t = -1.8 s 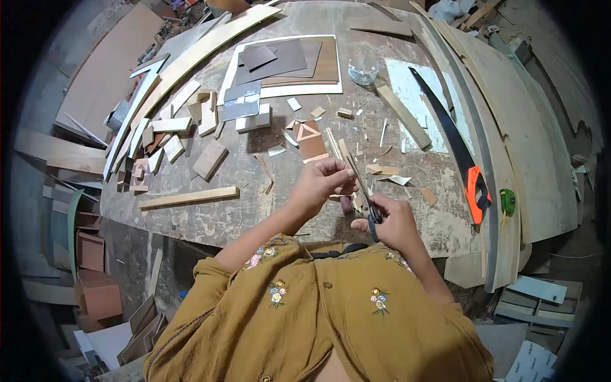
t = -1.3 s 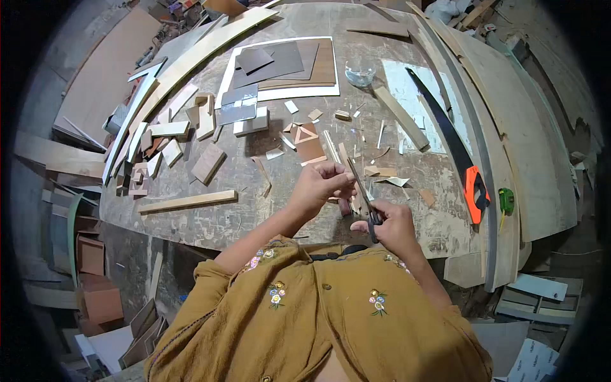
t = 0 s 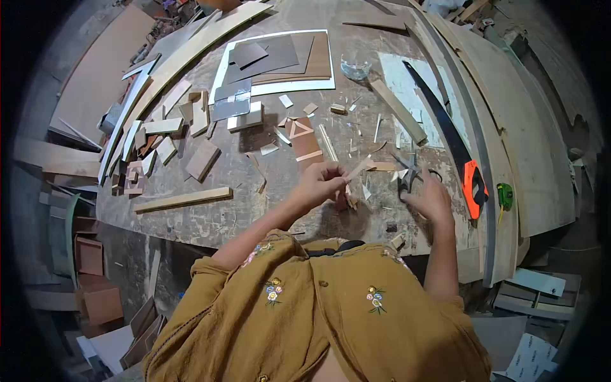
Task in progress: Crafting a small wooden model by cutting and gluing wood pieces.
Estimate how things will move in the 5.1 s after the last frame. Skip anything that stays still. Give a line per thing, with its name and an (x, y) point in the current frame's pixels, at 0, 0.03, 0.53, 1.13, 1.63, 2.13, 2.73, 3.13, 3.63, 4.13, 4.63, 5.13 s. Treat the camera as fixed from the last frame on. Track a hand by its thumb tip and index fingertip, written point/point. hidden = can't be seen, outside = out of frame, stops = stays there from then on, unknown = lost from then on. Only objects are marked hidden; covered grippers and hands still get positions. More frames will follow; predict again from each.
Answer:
thin veneer strip: (357, 170) (358, 172) (340, 177) (326, 181) (324, 180) (318, 171) (320, 143) stops
left hand: (346, 180)/(346, 183) (346, 182)/(346, 185) (335, 171)/(336, 171) (321, 162)/(324, 163) (319, 162)/(321, 161) (308, 159)/(310, 161) (310, 155)/(305, 142) (316, 169)/(313, 153) (318, 172)/(318, 155) stops
right hand: (411, 193)/(425, 164) (413, 193)/(426, 166) (345, 186)/(341, 181) (327, 175)/(328, 174) (325, 173)/(326, 170) (324, 178)/(321, 172) (322, 146)/(326, 150) (321, 145)/(327, 139) (318, 147)/(327, 143) (316, 142)/(315, 128) (319, 138)/(315, 132) (320, 138)/(315, 132)

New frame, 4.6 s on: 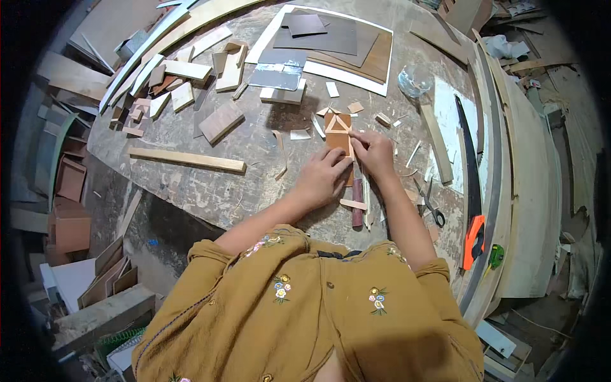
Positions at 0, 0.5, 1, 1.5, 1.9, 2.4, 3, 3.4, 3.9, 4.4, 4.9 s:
thin veneer strip: (350, 145) (350, 145) (350, 145) (350, 144) (350, 140) (349, 141) (348, 139) (356, 129) (348, 144) (337, 143) (335, 142)
left hand: (343, 177)/(350, 159) (342, 179)/(349, 158) (341, 180)/(349, 159) (336, 166)/(335, 144) (344, 175)/(353, 155) (343, 176)/(351, 157) (342, 175)/(350, 157) (342, 163)/(339, 140) (345, 148)/(350, 150) (337, 150)/(340, 155) (335, 150)/(337, 155)
right hand: (354, 140)/(351, 132) (355, 141)/(352, 132) (354, 143)/(351, 134) (352, 144)/(356, 129) (352, 143)/(357, 129) (350, 143)/(353, 124) (351, 139)/(354, 127) (360, 131)/(364, 128) (366, 150)/(369, 151) (416, 82)/(416, 81) (407, 85)/(411, 82)

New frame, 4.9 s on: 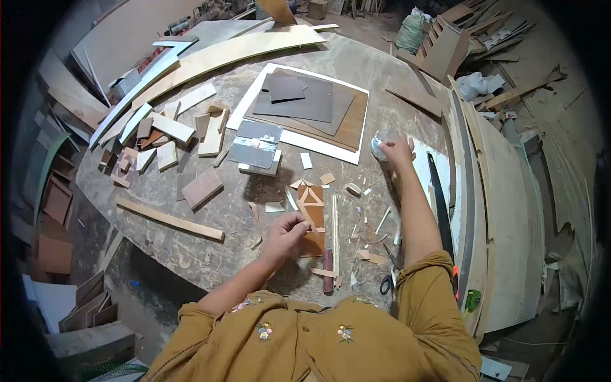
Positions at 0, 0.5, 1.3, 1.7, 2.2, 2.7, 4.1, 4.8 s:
thin veneer strip: (306, 216) (308, 217) (314, 214) (314, 216) (314, 216) (314, 217) (326, 210) (312, 241)
clear plastic glue cup: (383, 145) (383, 145) (383, 145) (383, 145) (383, 145) (383, 145) (358, 180) (372, 183)
left hand: (306, 223)/(308, 227) (307, 222)/(309, 227) (313, 219)/(316, 225) (311, 219)/(314, 226) (314, 221)/(316, 228) (315, 222)/(316, 228) (317, 225)/(318, 219) (298, 234)/(299, 221)
right hand: (379, 148)/(384, 144) (383, 149)/(387, 146) (383, 164)/(386, 155) (385, 164)/(385, 155) (385, 164)/(384, 155) (386, 165)/(390, 159) (348, 211)/(341, 186) (327, 256)/(331, 232)

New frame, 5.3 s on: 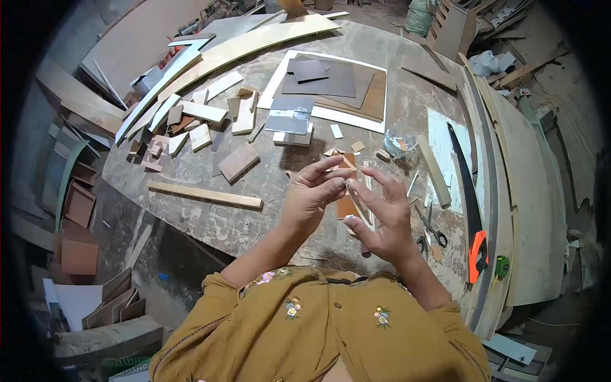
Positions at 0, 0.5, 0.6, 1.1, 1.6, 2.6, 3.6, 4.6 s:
thin veneer strip: (356, 202) (354, 196) (354, 195) (351, 186) (351, 188) (351, 185) (364, 231) (359, 230)
left hand: (336, 181)/(338, 158) (344, 187)/(344, 165) (346, 189)/(346, 167) (339, 176)/(336, 157) (336, 175)/(333, 159) (350, 193)/(352, 190) (350, 236)/(354, 232) (350, 231)/(352, 225)
right hand: (347, 220)/(354, 184) (358, 200)/(355, 188) (358, 201)/(356, 188) (356, 206)/(353, 188) (360, 206)/(358, 193) (367, 205)/(363, 193) (377, 229)/(363, 226) (372, 230)/(362, 227)

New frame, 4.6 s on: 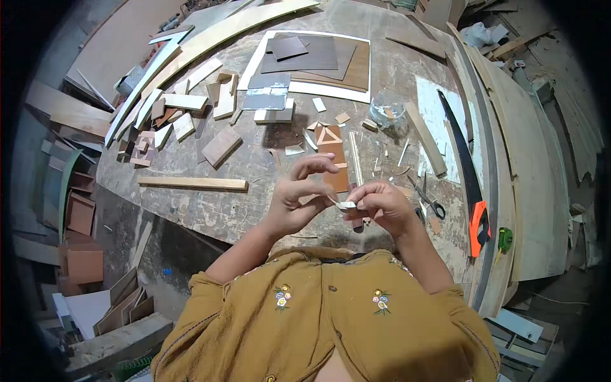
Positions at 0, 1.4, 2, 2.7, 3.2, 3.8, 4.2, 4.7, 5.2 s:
thin veneer strip: (345, 204) (340, 150) (338, 150) (336, 151) (337, 151) (338, 151) (338, 151) (336, 151) (333, 151)
left hand: (334, 205)/(334, 199) (335, 180)/(336, 165) (341, 185)/(343, 164) (342, 185)/(342, 164) (341, 186)/(344, 164) (340, 187)/(343, 164) (341, 186)/(343, 164) (334, 189)/(330, 180) (311, 160)/(316, 157)
right hand: (360, 204)/(349, 201) (346, 147)/(349, 127) (347, 147)/(350, 126) (345, 146)/(345, 122) (349, 143)/(346, 113) (344, 146)/(345, 117) (345, 149)/(348, 116) (321, 153)/(312, 126) (327, 158)/(334, 136)

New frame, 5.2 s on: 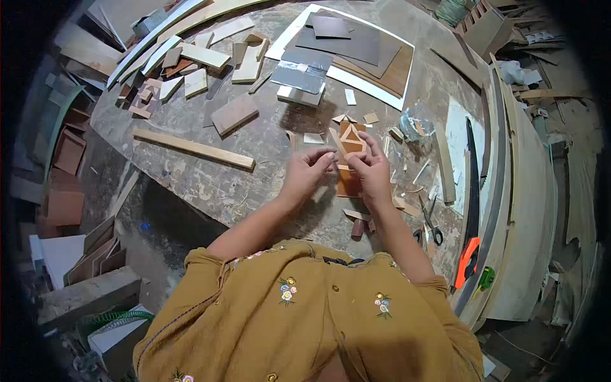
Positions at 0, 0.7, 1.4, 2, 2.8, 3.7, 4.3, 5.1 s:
left hand: (331, 155)/(335, 152) (339, 154)/(333, 159) (339, 154)/(332, 153) (340, 165)/(337, 158) (337, 178)/(338, 169) (338, 178)/(338, 168) (339, 183)/(341, 168) (341, 183)/(343, 166)
right hand: (348, 156)/(359, 135) (372, 161)/(385, 139) (348, 144)/(359, 114) (347, 145)/(360, 114) (346, 143)/(364, 112) (347, 140)/(362, 111) (351, 136)/(360, 107) (367, 156)/(372, 125)

